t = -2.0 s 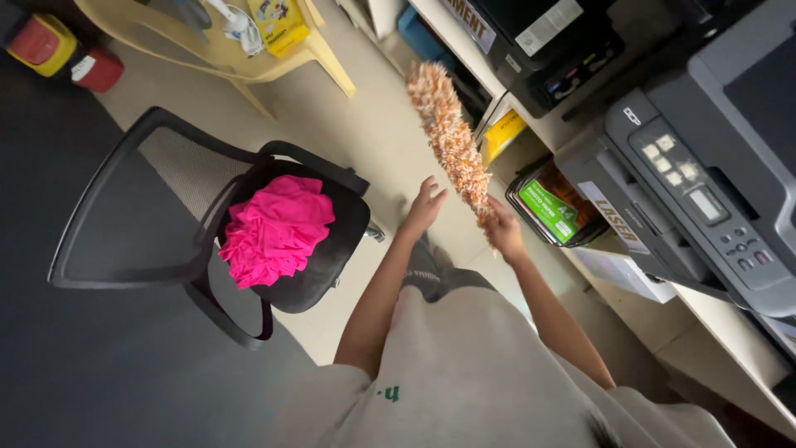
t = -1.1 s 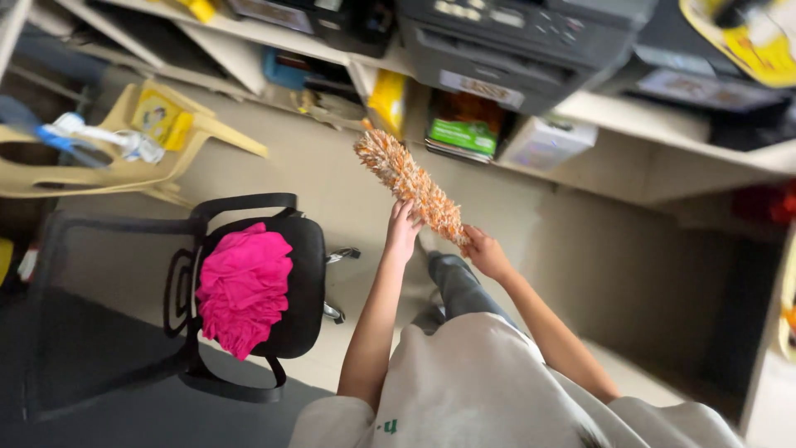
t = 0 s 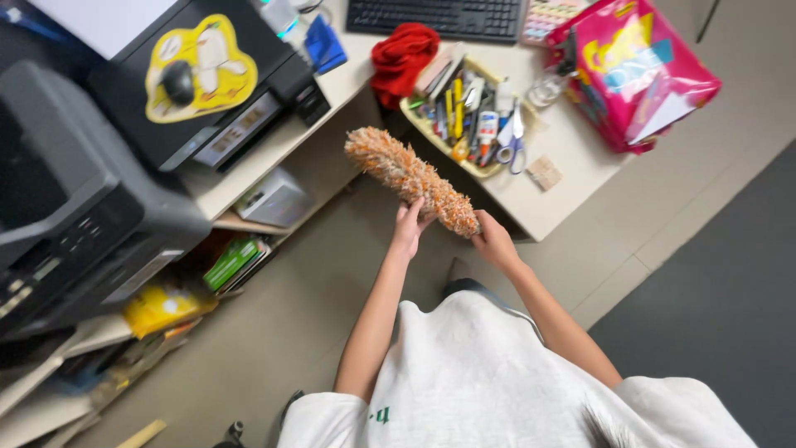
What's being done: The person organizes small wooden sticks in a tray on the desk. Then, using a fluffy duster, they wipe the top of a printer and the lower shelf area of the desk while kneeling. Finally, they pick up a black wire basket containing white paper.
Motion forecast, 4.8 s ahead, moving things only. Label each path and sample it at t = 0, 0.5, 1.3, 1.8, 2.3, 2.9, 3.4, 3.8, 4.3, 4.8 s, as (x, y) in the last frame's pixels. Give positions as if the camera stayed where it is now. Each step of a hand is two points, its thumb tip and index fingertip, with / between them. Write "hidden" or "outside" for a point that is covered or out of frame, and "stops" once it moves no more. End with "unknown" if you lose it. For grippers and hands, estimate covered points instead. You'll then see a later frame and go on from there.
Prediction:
orange and white fluffy duster: (413, 182) (509, 77) (467, 45) (470, 42) (479, 52) stops
white smartphone with black screen: (440, 77) (440, 77) (440, 77) (440, 77) (442, 80) (442, 80) (429, 58) (434, 57) (438, 55) (443, 43)
left hand: (420, 200)/(419, 191) (483, 142)/(489, 139) (448, 59)/(456, 63) (453, 58)/(461, 64) (442, 83)/(434, 53) (434, 100)/(435, 62) (421, 60)/(421, 52) (427, 71)/(427, 48) (426, 80)/(431, 47) (437, 80)/(442, 58)
right hand: (472, 234)/(471, 215) (554, 139)/(557, 114) (512, 83)/(505, 71) (511, 78)/(511, 57) (475, 93)/(475, 74) (468, 109)/(462, 84) (473, 106)/(476, 81) (468, 96)/(471, 69) (455, 105)/(448, 91) (465, 108)/(464, 88)

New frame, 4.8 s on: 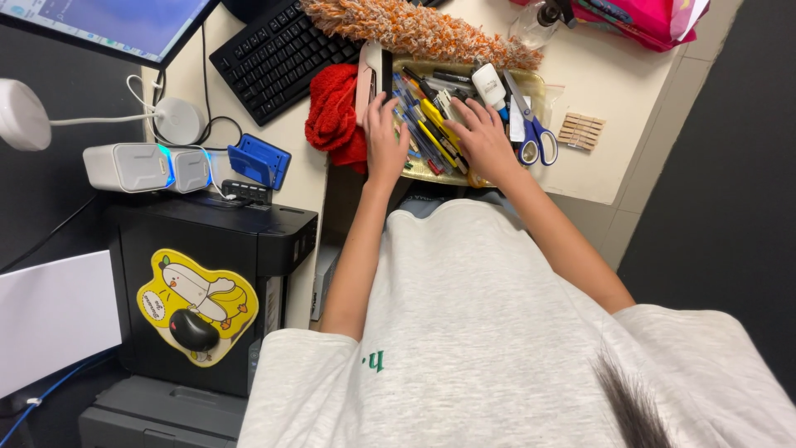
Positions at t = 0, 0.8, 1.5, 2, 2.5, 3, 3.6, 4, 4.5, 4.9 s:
orange and white fluffy duster: (417, 30) (417, 30) (417, 30) (417, 30) (417, 30) (417, 30) (392, 17) (389, 15) (386, 196) (393, 228)
white smartphone with black screen: (382, 78) (407, 96) (415, 114) stops
left hand: (404, 125)/(393, 99) (409, 125)/(385, 106) (428, 153)/(397, 132) (471, 226)/(456, 216) (495, 303)/(483, 292) (488, 337)/(470, 325) (512, 152)/(497, 134) (489, 136)/(477, 121) (468, 234)/(459, 224) (435, 240)/(422, 236)
right hand: (460, 143)/(445, 123) (463, 153)/(451, 124) (462, 175)/(441, 146) (485, 237)/(462, 223) (509, 314)/(483, 312) (495, 346)/(470, 344) (498, 58)/(491, 39) (492, 42)/(498, 32) (492, 252)/(486, 248) (449, 246)/(446, 243)

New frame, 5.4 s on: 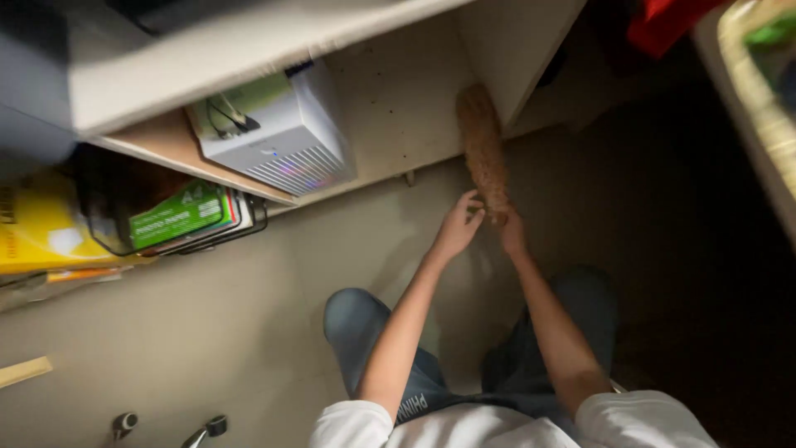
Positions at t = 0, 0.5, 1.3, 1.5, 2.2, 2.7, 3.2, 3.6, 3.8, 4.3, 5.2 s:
orange and white fluffy duster: (484, 152) (480, 135) (480, 184) (469, 138) (440, 73) (395, 73) (371, 91) (357, 89) (375, 91) (361, 109) (374, 181)
left hand: (482, 211)/(474, 191) (454, 213)/(447, 197) (459, 219)/(458, 201) (461, 212)/(456, 194) (432, 166)/(421, 148) (399, 175)/(390, 159) (386, 176)/(377, 164) (392, 187)/(383, 175) (391, 186)/(382, 176) (368, 187)/(361, 183) (343, 215)/(341, 211)
right hand: (500, 210)/(496, 205) (470, 203)/(464, 202) (473, 234)/(468, 224) (463, 201)/(456, 197) (447, 128)/(452, 120) (418, 129)/(423, 116) (408, 135)/(409, 129) (386, 128)/(388, 117) (399, 134)/(401, 124) (389, 186)/(387, 177) (391, 233)/(387, 230)

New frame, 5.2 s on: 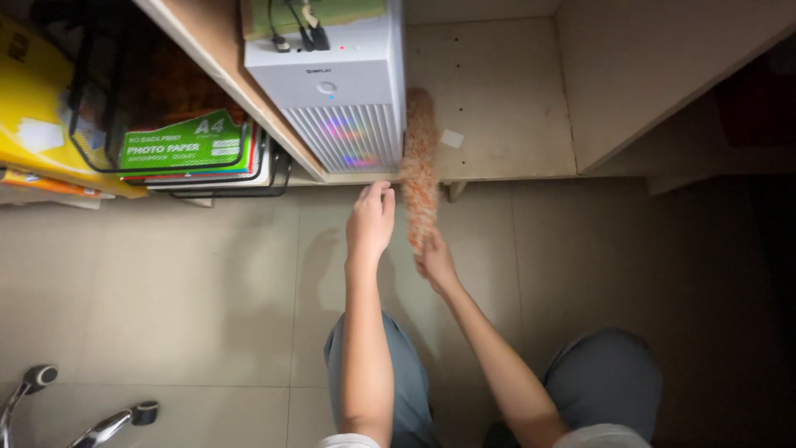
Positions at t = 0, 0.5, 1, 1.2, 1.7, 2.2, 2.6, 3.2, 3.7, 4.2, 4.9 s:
orange and white fluffy duster: (420, 172) (361, 161) (399, 148) (415, 171) (408, 124) (420, 162) (448, 181) (426, 188) (392, 243) (506, 124) (448, 159)
left hand: (388, 189)/(386, 184) (316, 190)/(316, 184) (340, 190)/(338, 184) (346, 187)/(346, 181) (358, 187)/(357, 182) (368, 186)/(366, 182) (378, 185)/(376, 181) (364, 173)/(367, 167) (367, 176)/(371, 172) (429, 181)/(428, 175) (450, 198)/(446, 193)
right hand: (426, 234)/(420, 230) (462, 194)/(456, 187) (496, 176)/(484, 166) (503, 169)/(486, 158) (517, 150)/(505, 145) (509, 159)/(502, 150) (534, 209)/(528, 200) (431, 274)/(419, 278) (420, 309)/(417, 304) (509, 193)/(511, 183) (498, 222)/(491, 206)

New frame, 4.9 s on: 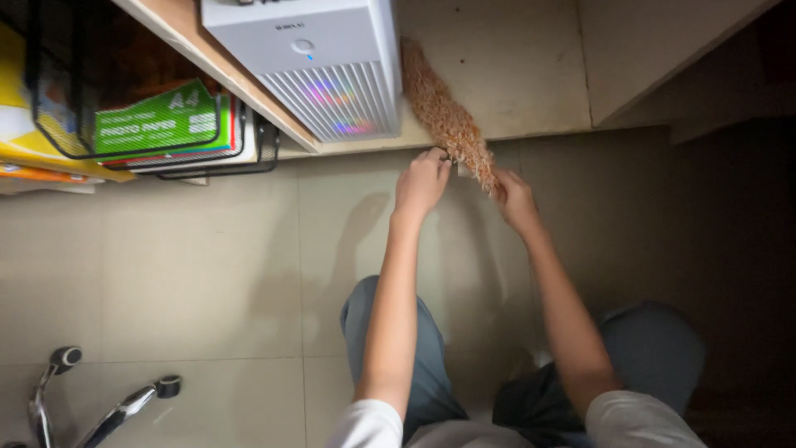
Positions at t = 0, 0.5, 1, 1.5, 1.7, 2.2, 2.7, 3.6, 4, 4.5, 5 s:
orange and white fluffy duster: (445, 117) (502, 120) (458, 150) (453, 141) (547, 71) (427, 91) (354, 242) (616, 206) (583, 169) (560, 216) (419, 248)
left hand: (447, 161)/(443, 155) (467, 174)/(463, 171) (461, 168)/(457, 161) (444, 162)/(441, 155) (446, 157)/(444, 150) (441, 160)/(435, 154) (416, 157)/(413, 152) (543, 256)/(544, 251) (587, 240)/(587, 233) (526, 224)/(519, 206) (395, 220)/(415, 222)
right hand: (502, 182)/(493, 166) (535, 193)/(534, 177) (528, 208)/(523, 190) (500, 216)/(498, 204) (527, 144)/(529, 133) (449, 174)/(447, 163) (459, 283)/(446, 266) (571, 289)/(580, 275) (593, 236)/(592, 231) (524, 257)/(522, 247) (452, 311)/(447, 302)

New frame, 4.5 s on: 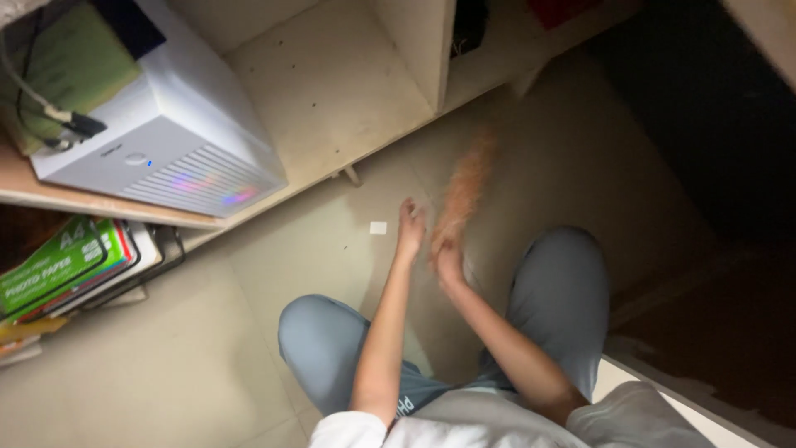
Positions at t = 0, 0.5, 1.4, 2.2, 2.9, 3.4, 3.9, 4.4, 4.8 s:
orange and white fluffy duster: (464, 193) (364, 272) (344, 271) outside outside outside stops
left hand: (426, 212)/(416, 200) (326, 257)/(348, 251) (316, 271)/(327, 270) unknown
right hand: (443, 239)/(439, 232) (408, 313)/(402, 307) (411, 319)/(402, 314) unknown

